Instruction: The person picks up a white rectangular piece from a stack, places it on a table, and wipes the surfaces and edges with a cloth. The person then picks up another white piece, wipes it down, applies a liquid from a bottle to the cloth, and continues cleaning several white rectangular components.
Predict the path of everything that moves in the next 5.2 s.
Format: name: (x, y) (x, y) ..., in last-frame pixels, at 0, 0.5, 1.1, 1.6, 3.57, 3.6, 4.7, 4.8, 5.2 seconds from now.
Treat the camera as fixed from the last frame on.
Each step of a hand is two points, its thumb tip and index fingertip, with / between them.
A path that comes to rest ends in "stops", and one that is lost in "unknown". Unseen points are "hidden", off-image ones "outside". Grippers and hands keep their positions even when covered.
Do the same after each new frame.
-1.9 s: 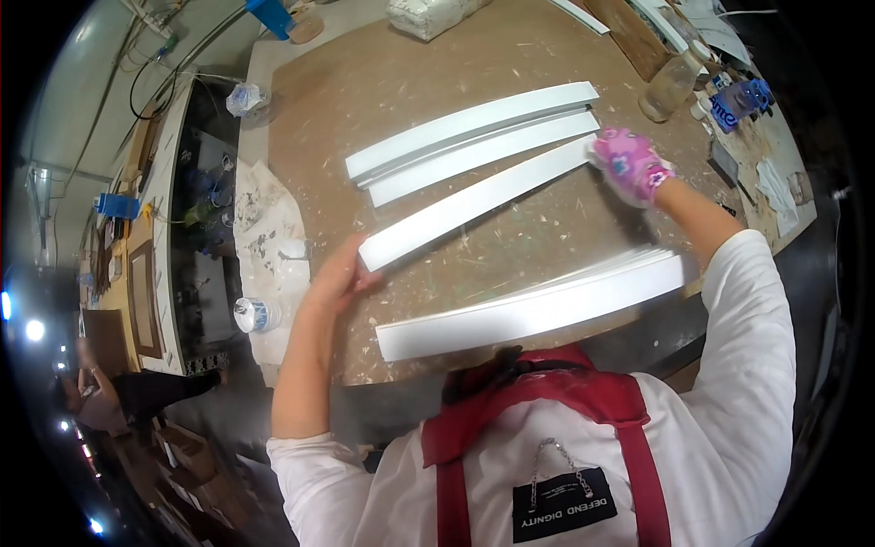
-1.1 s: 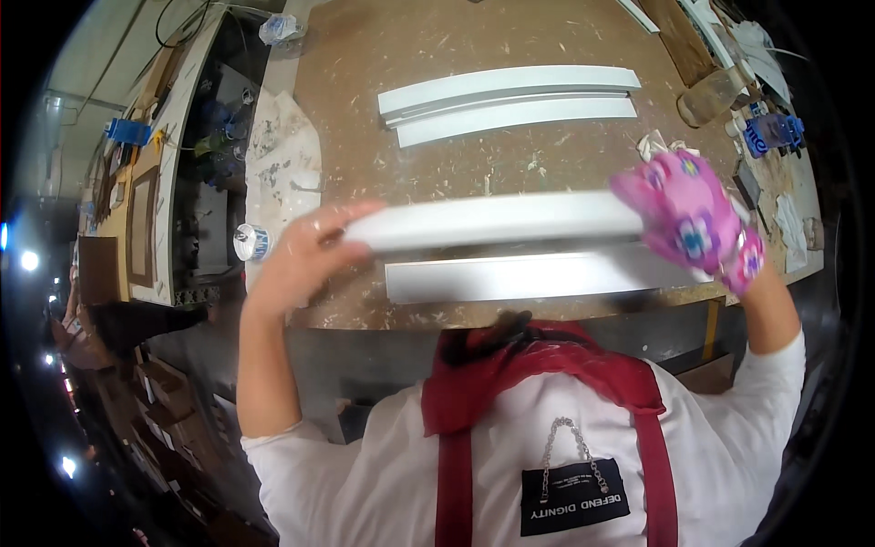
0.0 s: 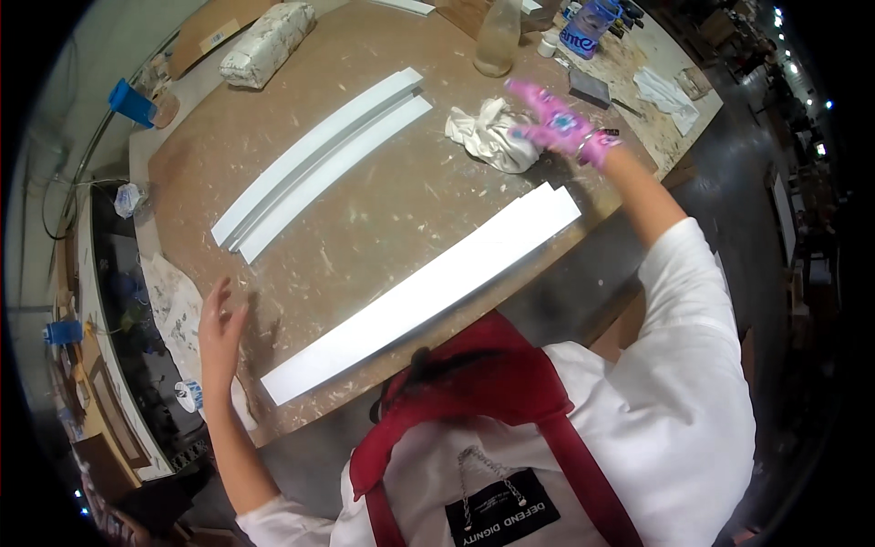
crumpled white cloth: (492, 135) (480, 133) (337, 158) (450, 118) (461, 126) (461, 127) (453, 122) (453, 122) (465, 126)
long white rectangular strip: (328, 171) (331, 174) (333, 213) (343, 228) (328, 239) (329, 239) (402, 328) (396, 327) (429, 317)
left hand: (241, 314)/(223, 280) (267, 275)/(245, 248) (289, 292)/(269, 276) (278, 329)/(259, 310) (246, 319)/(264, 322) (245, 318)/(263, 323) (310, 415)/(293, 368) (298, 406)/(277, 347) (228, 245)/(205, 219)
right hand: (507, 135)/(508, 84) (497, 141)/(483, 116) (367, 162)/(342, 142) (447, 134)/(442, 131) (472, 137)/(461, 116) (469, 138)/(456, 114) (499, 283)/(456, 237) (498, 291)/(455, 228) (493, 152)/(476, 116)

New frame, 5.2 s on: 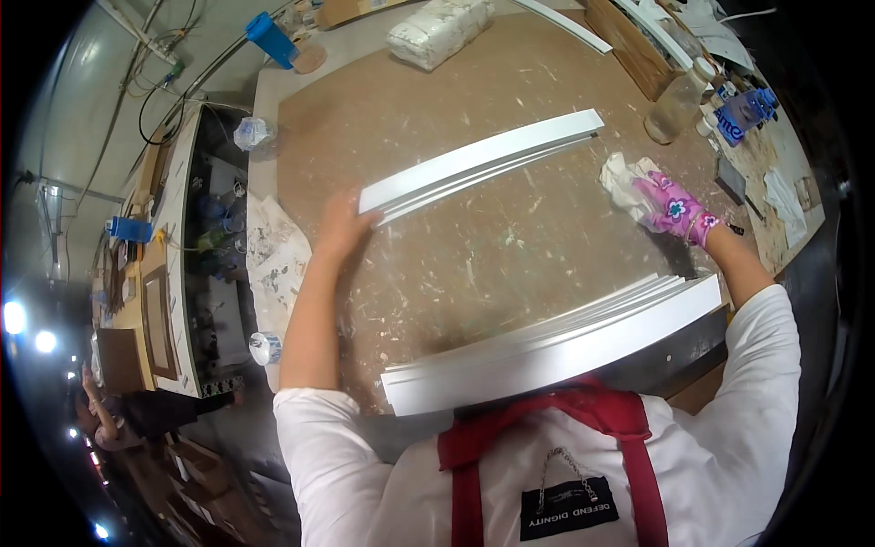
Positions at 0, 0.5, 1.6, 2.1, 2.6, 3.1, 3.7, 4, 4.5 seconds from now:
crumpled white cloth: (630, 187) (389, 207) (596, 151) (478, 189) (607, 165) (614, 169) (395, 263) (531, 191) (671, 195)
long white rectangular strip: (479, 153) (507, 220) (493, 227) (473, 245) (503, 244) (500, 249) (531, 224) (493, 246) (499, 250)
left hand: (370, 214)/(352, 180) (411, 293)/(395, 255) (392, 302)/(375, 272) (412, 297)/(392, 270) (414, 298)/(396, 280) (386, 272)/(411, 296) (375, 270)/(388, 268) (376, 286)/(391, 290) (319, 276)/(339, 279)
right hand: (648, 223)/(642, 181) (487, 239)/(442, 197) (608, 169)/(594, 154) (507, 216)/(491, 201) (618, 179)/(615, 168) (638, 190)/(622, 156) (452, 276)/(448, 247) (559, 215)/(540, 195) (592, 227)/(570, 192)

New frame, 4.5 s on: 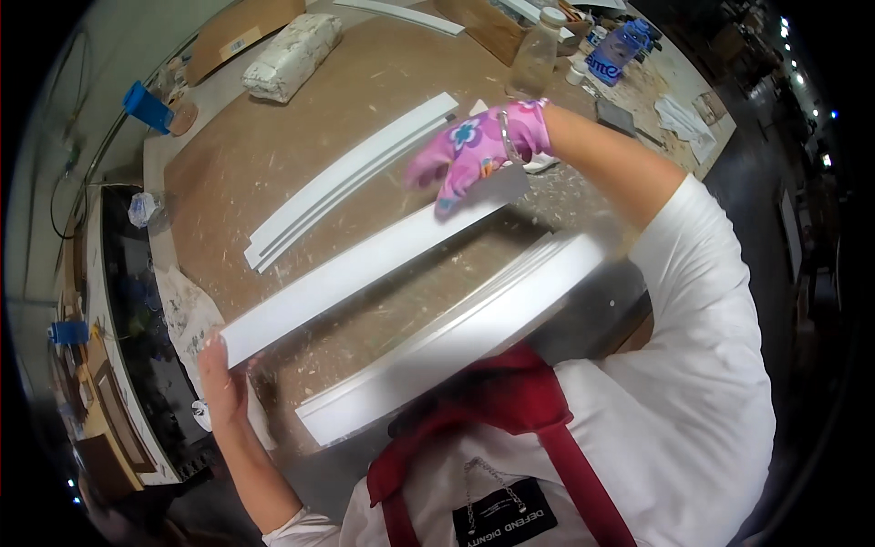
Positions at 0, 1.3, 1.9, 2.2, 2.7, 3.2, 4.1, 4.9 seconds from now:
crumpled white cloth: (539, 161) (539, 161) (539, 161) (539, 161) (539, 161) (511, 145) (311, 258) (258, 241)
long white rectangular strip: (372, 260) (436, 247) (458, 327) (444, 338) (448, 355) stops
long white rectangular strip: (349, 167) (349, 167) (349, 167) (349, 167) (349, 167) (347, 171) (376, 233) (348, 259)
left hand: (215, 336)/(235, 334) (329, 350)/(302, 290) (402, 376)/(407, 358) (435, 373)/(419, 324) (274, 286)/(239, 241) (274, 259)/(253, 233) (314, 331)/(292, 306) (283, 307)/(301, 305)
right hand: (445, 209)/(421, 181) (579, 169)/(547, 157) (588, 277)/(575, 211) (584, 275)/(576, 221) (612, 168)/(584, 105) (528, 146)/(517, 126) (361, 251)/(341, 247) (316, 250)/(293, 229)

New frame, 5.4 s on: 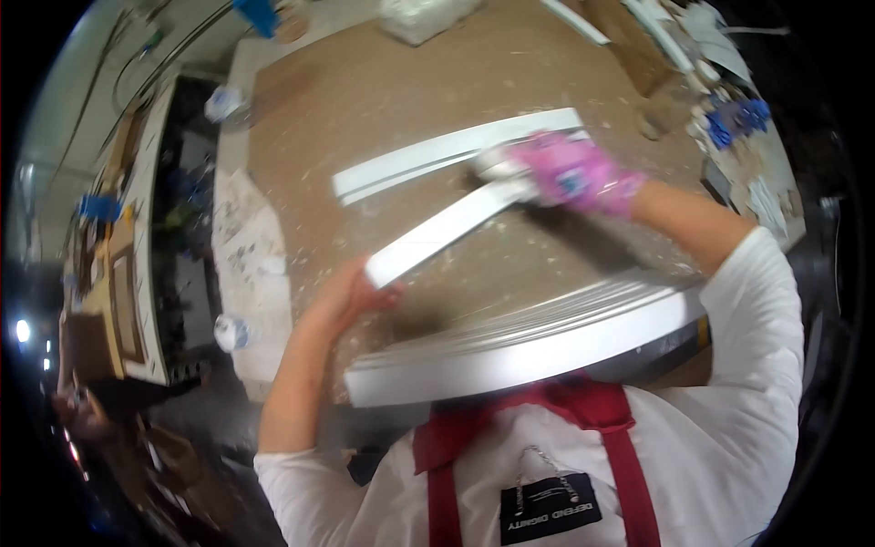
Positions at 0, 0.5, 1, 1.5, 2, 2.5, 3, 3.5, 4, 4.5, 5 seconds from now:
crumpled white cloth: (506, 167) (608, 140) (639, 166) (639, 166) (639, 166) (606, 155) (496, 171) (587, 157) (392, 183) (591, 136) (622, 149)
long white rectangular strip: (473, 209) (476, 204) (456, 211) (486, 358) (538, 359) stops
long white rectangular strip: (454, 144) (454, 144) (454, 144) (454, 144) (454, 144) (454, 154) (464, 229) (473, 224) (430, 248) (479, 210) (435, 228)
left hand: (366, 255)/(391, 266) (353, 266)/(368, 279) (336, 285)/(343, 253) (367, 411)/(375, 363) (329, 252)/(309, 206) (353, 222)/(336, 192) (387, 294)/(373, 258) (364, 303)/(351, 267) (353, 262)/(364, 289) (360, 260)/(392, 287) (343, 277)/(353, 271)
right hand: (508, 187)/(499, 173) (611, 152)/(606, 139) (558, 206)/(535, 169) (595, 366)/(602, 303) (643, 161)/(636, 113) (624, 163)/(611, 144) (514, 190)/(501, 192) (574, 175)/(564, 169) (443, 210)/(418, 182) (598, 158)/(592, 139) (512, 211)/(497, 196)

